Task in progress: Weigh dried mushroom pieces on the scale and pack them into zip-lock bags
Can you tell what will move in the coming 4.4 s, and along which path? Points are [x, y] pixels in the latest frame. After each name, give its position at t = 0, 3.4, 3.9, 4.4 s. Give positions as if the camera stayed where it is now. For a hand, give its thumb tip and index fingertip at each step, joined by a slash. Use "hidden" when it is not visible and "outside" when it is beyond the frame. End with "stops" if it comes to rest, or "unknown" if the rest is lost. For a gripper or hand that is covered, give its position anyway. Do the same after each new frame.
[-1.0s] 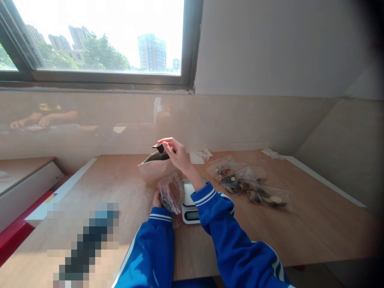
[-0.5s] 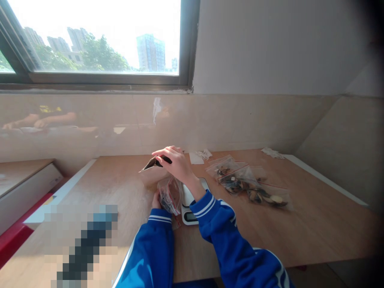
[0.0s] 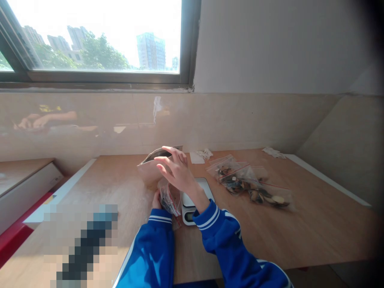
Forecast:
clear zip-lock bag with red seal: [170, 198] hidden [169, 182] [168, 184]
right hand: [160, 165]/[156, 159] [167, 189]/[170, 188] [170, 183]/[170, 181] [171, 182]/[169, 181]

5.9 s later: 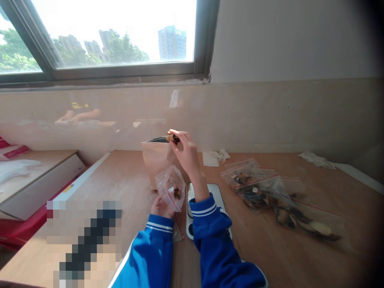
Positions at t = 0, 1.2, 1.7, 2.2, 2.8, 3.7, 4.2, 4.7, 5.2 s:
clear zip-lock bag with red seal: [170, 189] [170, 192] [168, 191] [164, 190] [159, 189] [163, 190] [163, 190] [171, 192] [180, 185]
brown dried mushroom pieces: [173, 138] [171, 147] hidden hidden hidden hidden hidden hidden hidden
small dark dried mushroom piece: [178, 193] [176, 195] [175, 194] [172, 192] [167, 191] [176, 142] hidden hidden hidden
right hand: [173, 141]/[169, 132] [167, 148]/[165, 138] [164, 152]/[160, 147] [170, 169]/[166, 169] [167, 201]/[167, 192] [175, 146]/[175, 141] [175, 147]/[170, 142] [169, 167]/[176, 174] [178, 160]/[177, 166]

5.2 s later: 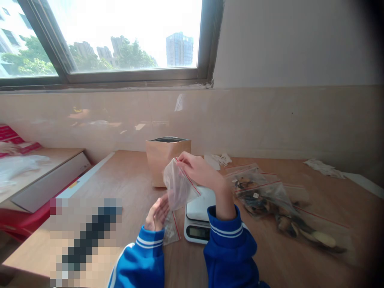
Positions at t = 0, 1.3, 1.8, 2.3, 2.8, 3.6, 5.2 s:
clear zip-lock bag with red seal: [178, 184] [161, 205] [155, 210] [144, 219] stops
clear zip-lock bag of dried mushrooms: [260, 200] hidden hidden [275, 201] [191, 200] [163, 206] [175, 197]
left hand: [160, 197]/[168, 194] [168, 218]/[168, 203] [159, 215]/[165, 203] [174, 224]/[179, 222] [194, 215]/[193, 208] [165, 198]/[168, 217] [144, 207]/[146, 220]

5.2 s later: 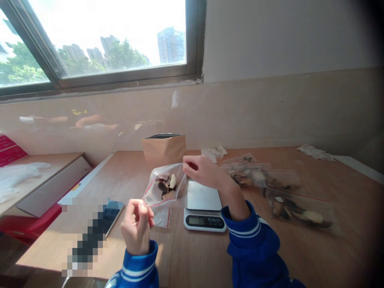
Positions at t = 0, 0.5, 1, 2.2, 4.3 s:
clear zip-lock bag of dried mushrooms: [165, 186] [159, 191] [164, 189] [166, 192] [170, 192]
left hand: [142, 201]/[145, 213] [151, 191]/[159, 183] unknown
right hand: [185, 168]/[193, 173] [171, 170]/[178, 179] [171, 182]/[170, 182] [167, 197]/[167, 194] [166, 134]/[160, 134]

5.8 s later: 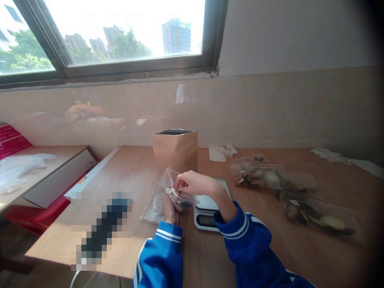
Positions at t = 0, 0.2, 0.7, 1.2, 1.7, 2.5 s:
dark dried mushroom pieces: hidden hidden [183, 198] [183, 195] [180, 195] [180, 185]
right hand: [184, 190]/[177, 192] [187, 200]/[180, 198] [186, 208]/[183, 202] [187, 199]/[184, 198] [183, 201]/[176, 192] [181, 192]/[176, 189]

